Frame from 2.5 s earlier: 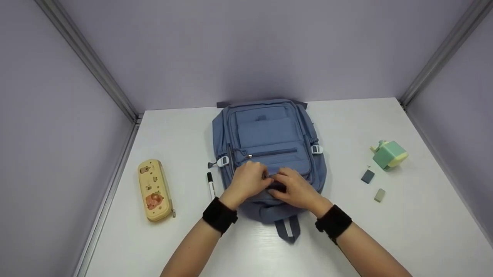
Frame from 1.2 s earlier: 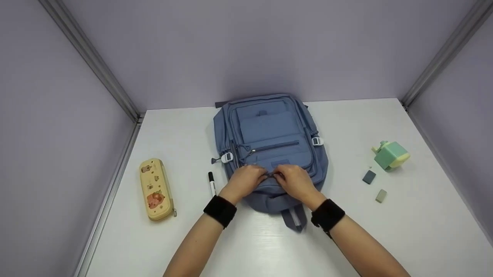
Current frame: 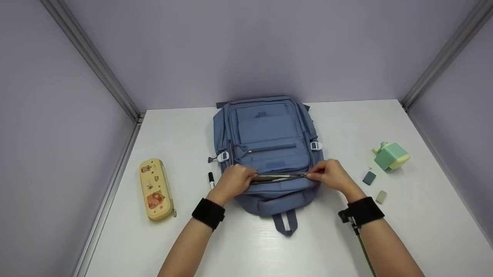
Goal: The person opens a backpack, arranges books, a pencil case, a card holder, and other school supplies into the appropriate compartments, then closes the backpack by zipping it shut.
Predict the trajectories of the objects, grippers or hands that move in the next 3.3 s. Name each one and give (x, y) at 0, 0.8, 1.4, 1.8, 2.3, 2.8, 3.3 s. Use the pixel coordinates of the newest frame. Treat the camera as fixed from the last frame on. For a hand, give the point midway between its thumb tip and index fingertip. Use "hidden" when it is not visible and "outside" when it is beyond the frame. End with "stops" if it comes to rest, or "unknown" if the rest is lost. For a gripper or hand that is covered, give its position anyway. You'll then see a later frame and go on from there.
left hand: (256, 175) (264, 180) (288, 181) (287, 181) (286, 184) stops
right hand: (308, 174) (315, 170) (309, 171) (314, 169) (317, 155) (313, 143) (311, 135)

